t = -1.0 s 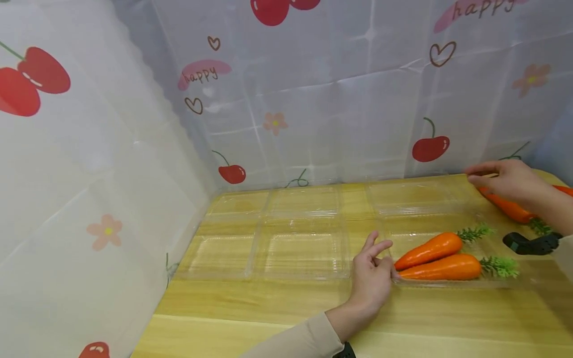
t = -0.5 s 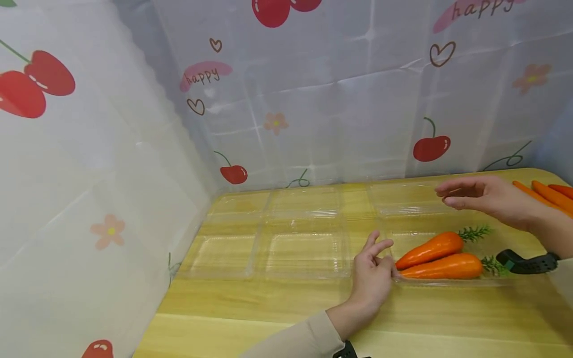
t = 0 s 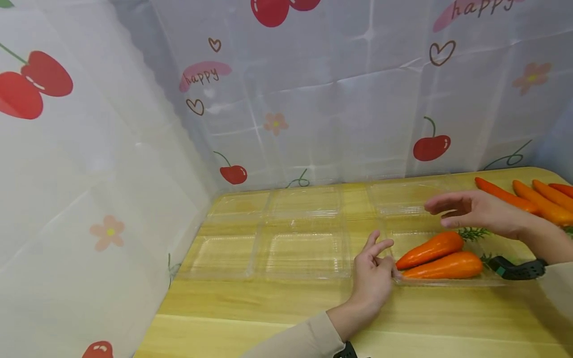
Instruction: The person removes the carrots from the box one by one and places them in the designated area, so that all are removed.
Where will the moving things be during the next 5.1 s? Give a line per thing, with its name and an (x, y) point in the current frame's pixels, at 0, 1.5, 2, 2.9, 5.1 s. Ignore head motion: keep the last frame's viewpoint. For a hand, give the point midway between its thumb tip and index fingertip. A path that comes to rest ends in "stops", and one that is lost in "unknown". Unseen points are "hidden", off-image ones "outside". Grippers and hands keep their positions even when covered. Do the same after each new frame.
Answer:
orange carrot with green top: (434, 249) (431, 252) (434, 235) (485, 210) hidden
right hand: (436, 215) (435, 249) (438, 236) (484, 208) unknown

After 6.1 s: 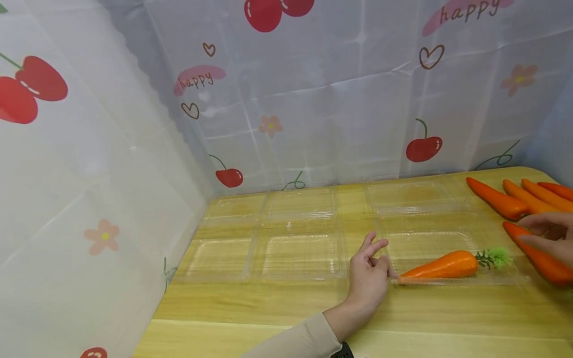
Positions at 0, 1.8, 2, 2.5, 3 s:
orange carrot with green top: (443, 266) (443, 266) (443, 267) (446, 267) (442, 250)

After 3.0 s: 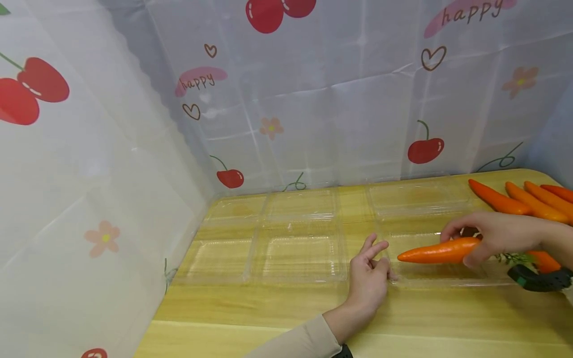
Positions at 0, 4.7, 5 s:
orange carrot with green top: (444, 253) hidden (569, 249)

